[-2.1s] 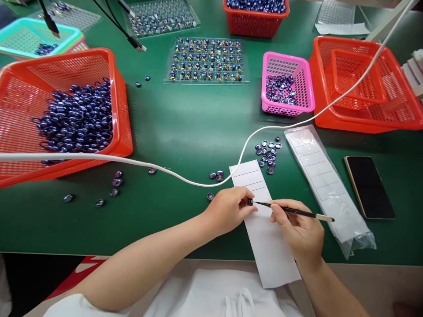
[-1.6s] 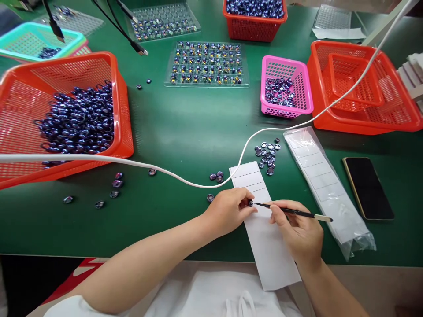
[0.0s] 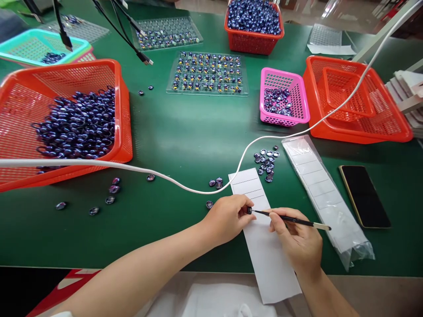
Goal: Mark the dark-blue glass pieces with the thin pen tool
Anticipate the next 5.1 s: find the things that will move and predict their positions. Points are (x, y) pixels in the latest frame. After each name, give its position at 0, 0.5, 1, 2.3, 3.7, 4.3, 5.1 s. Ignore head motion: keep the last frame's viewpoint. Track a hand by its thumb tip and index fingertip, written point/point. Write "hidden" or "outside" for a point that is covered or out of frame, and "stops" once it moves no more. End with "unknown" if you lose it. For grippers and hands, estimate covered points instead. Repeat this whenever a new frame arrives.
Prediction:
black tweezers with pale end (pen tool): (292, 219) (291, 220) (291, 223) (290, 220) (294, 217) (281, 200) (281, 200)
dark-blue oval glass piece: (249, 210) (249, 210) (249, 210) (249, 210) (128, 190) stops
dark-blue oval glass piece: (210, 204) (210, 204) (210, 204) (210, 204) (212, 203) (230, 204) hidden
left hand: (252, 217)/(253, 209) (253, 217)/(253, 209) (251, 215)/(253, 209) (251, 215)/(253, 209) (216, 205)/(217, 205) (225, 206)/(226, 209) (235, 214)/(241, 219)
right hand: (273, 215)/(272, 213) (273, 216)/(270, 213) (273, 219)/(270, 213) (271, 215)/(268, 213) (276, 214)/(274, 211) (269, 200)/(268, 198) (267, 199)/(267, 199)

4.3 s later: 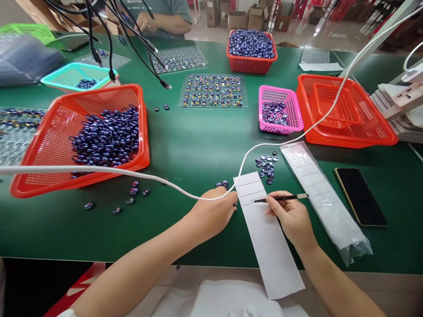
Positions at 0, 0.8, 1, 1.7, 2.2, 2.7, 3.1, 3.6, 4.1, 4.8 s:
black tweezers with pale end (pen tool): (280, 198) (281, 198) (279, 198) (282, 198) (304, 212) (292, 215) (290, 215) (290, 214) (303, 212) (301, 218)
dark-blue oval glass piece: (235, 203) hidden hidden hidden (255, 210) (257, 213) (258, 215) (260, 212) (259, 207) (259, 206)
left hand: (230, 205)/(231, 207) (240, 212)/(245, 217) (239, 212)/(245, 217) (244, 214)/(246, 216) (260, 217)/(259, 215) (259, 217)/(263, 214) (258, 220)/(265, 218) (258, 218)/(266, 208) (259, 213)/(265, 205) (259, 212)/(264, 202)
right hand: (269, 198)/(269, 197) (268, 198)/(268, 198) (266, 198)/(267, 199) (273, 197)/(272, 198) (292, 209)/(290, 207) (282, 217)/(280, 214) (281, 217)/(277, 214) (283, 216)/(280, 213) (289, 210)/(288, 208) (282, 214)/(281, 209)

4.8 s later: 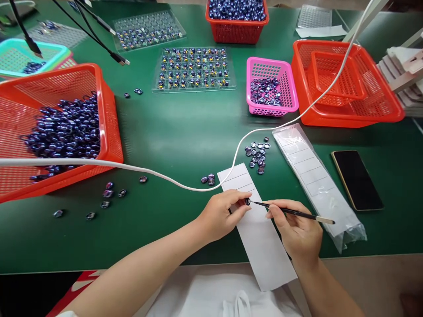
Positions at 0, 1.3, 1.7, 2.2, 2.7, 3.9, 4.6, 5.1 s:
black tweezers with pale end (pen tool): (293, 212) (290, 211) (291, 214) (290, 213) (298, 212) (290, 207) (266, 192) (268, 196)
dark-blue oval glass piece: (247, 202) (247, 203) (246, 203) (246, 203) (246, 200) (140, 191) stops
left hand: (248, 207)/(253, 196) (247, 208)/(254, 199) (246, 208)/(254, 199) (246, 208)/(254, 200) (245, 206)/(254, 196) (221, 202)/(222, 198) (222, 201)/(229, 199) (222, 206)/(231, 203)
right hand: (273, 208)/(271, 204) (269, 208)/(268, 203) (270, 210)/(268, 205) (269, 209)/(267, 205) (278, 206)/(276, 202) (271, 205)/(271, 202) (253, 193)/(255, 191) (252, 197)/(253, 196)

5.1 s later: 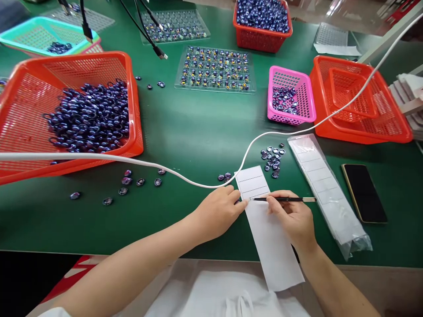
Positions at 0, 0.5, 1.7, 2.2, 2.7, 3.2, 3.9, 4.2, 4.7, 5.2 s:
black tweezers with pale end (pen tool): (284, 199) (283, 197) (283, 198) (282, 197) (283, 203) (304, 209) (317, 213) (307, 214) (303, 213) (302, 213)
dark-blue oval glass piece: hidden hidden hidden hidden hidden (244, 204) (265, 201) stops
left hand: (238, 205)/(246, 203) (239, 205)/(247, 202) (240, 204)/(246, 204) (239, 205)/(245, 203) (239, 204)/(245, 203) (242, 205)/(249, 196) (261, 206)/(263, 198) (259, 206)/(264, 193) (258, 206)/(268, 194) (258, 206)/(268, 195)
right hand: (269, 198)/(268, 198) (268, 197)/(268, 196) (269, 197)/(269, 196) (268, 197)/(268, 196) (268, 202)/(267, 200) (285, 206)/(283, 205) (296, 207)/(296, 205) (286, 208)/(286, 204) (283, 207)/(282, 205) (283, 207)/(281, 205)

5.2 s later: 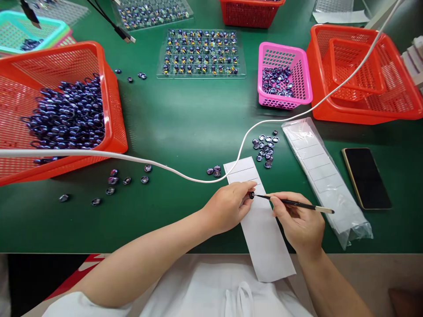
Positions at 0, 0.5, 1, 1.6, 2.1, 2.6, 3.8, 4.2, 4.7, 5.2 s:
black tweezers with pale end (pen tool): (294, 203) (294, 204) (288, 218) (301, 212) (292, 206) (293, 203) (300, 203) (297, 201) (272, 186) (272, 191)
dark-blue oval glass piece: (251, 195) (251, 195) (250, 194) (250, 195) (251, 197) (251, 197) (146, 182) stops
left hand: (248, 198)/(258, 186) (248, 198)/(258, 186) (249, 198)/(258, 186) (248, 199)/(257, 185) (249, 199)/(258, 185) (249, 200)/(259, 187) (210, 173)/(214, 169) (205, 175)/(210, 173) (224, 195)/(234, 195) (224, 198)/(234, 195)
right hand: (274, 199)/(273, 196) (273, 198)/(271, 196) (268, 208)/(265, 205) (276, 206)/(276, 199) (272, 201)/(269, 199) (273, 199)/(271, 197) (279, 200)/(277, 195) (278, 199)/(276, 195) (259, 187)/(259, 185) (256, 191)/(257, 190)

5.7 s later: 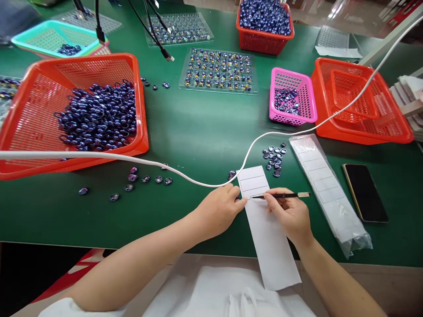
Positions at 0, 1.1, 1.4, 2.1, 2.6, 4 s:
black tweezers with pale end (pen tool): (280, 195) (317, 206) (318, 211) (312, 210) (314, 209) (300, 213)
dark-blue oval glass piece: hidden (252, 195) (257, 197) (259, 200) (262, 199) (258, 203)
left hand: (237, 202)/(244, 200) (256, 199)/(259, 199) (255, 202)/(260, 193) (259, 204)/(263, 200) (261, 204)/(262, 202) (263, 206)/(263, 201)
right hand: (266, 196)/(266, 195) (300, 201)/(299, 200) (296, 204)/(295, 202) (293, 204)/(290, 202) (296, 205)/(295, 202) (281, 208)/(280, 205)

